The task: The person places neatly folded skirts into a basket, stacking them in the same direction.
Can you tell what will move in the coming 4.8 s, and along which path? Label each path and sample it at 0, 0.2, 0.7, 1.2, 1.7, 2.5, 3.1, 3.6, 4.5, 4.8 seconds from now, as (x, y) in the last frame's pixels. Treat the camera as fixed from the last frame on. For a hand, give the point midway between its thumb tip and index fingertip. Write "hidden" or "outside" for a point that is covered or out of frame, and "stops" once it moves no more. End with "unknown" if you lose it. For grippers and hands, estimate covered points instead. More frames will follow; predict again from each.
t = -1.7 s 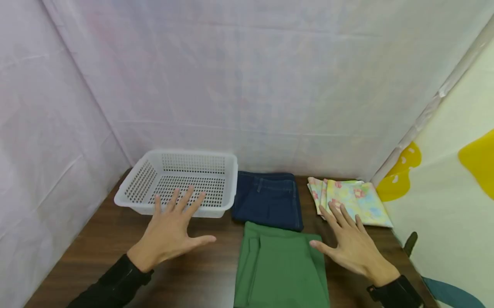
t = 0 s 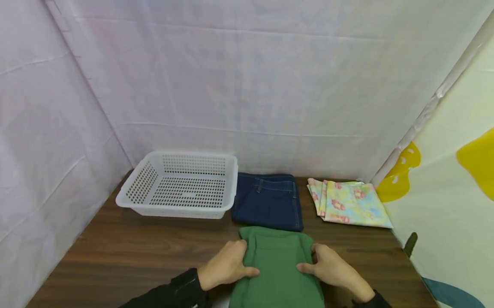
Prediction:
folded green skirt: (276, 270) (275, 270) (275, 266) (274, 240) (252, 200) (195, 176) (189, 187) stops
left hand: (254, 260) (255, 259) (256, 254) (253, 223) (230, 182) (177, 160) (172, 167) (195, 170) (241, 185) (257, 193)
right hand: (298, 262) (292, 260) (290, 249) (294, 222) (276, 185) (219, 164) (213, 169) (223, 168) (263, 172) (276, 177)

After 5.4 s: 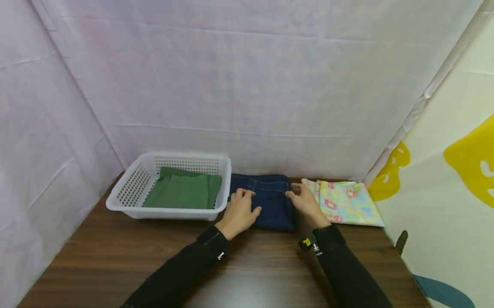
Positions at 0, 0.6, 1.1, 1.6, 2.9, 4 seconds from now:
folded dark blue denim skirt: (262, 202) (263, 203) (267, 212) (273, 222) (280, 214) (201, 175)
left hand: (256, 200) (248, 197) (247, 202) (248, 206) (255, 195) (179, 159)
right hand: (287, 187) (288, 195) (291, 201) (296, 206) (301, 194) (226, 159)

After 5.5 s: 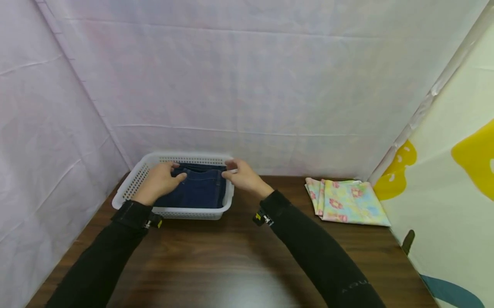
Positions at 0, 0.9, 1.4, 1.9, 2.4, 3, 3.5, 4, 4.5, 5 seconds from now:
folded pastel floral skirt: (347, 202) (347, 202) (347, 202) (347, 202) (347, 203) (336, 207) (312, 216) (296, 221) (281, 235) (277, 236)
left hand: (181, 170) (215, 182) (231, 187) (249, 191) (272, 204) (284, 222) (284, 228) (267, 237) (251, 250) (249, 244)
right hand: (222, 167) (249, 177) (278, 185) (306, 189) (316, 203) (308, 205) (288, 212) (272, 218) (255, 233) (257, 232)

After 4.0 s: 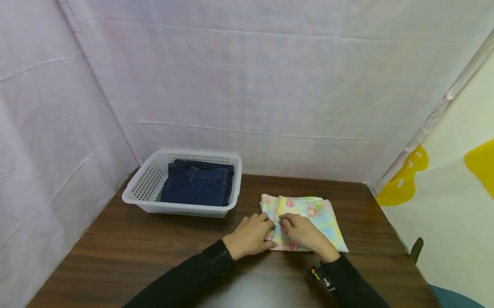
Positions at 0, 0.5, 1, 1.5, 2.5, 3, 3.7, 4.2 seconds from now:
folded pastel floral skirt: (302, 222) (286, 235) (282, 236) (283, 235) (285, 236) (286, 236) (286, 216) (257, 190)
left hand: (272, 237) (256, 250) (253, 244) (244, 227) (263, 231) (262, 227) (262, 203) (233, 178)
right hand: (277, 219) (260, 233) (262, 231) (302, 210) (293, 223) (293, 224) (299, 206) (274, 177)

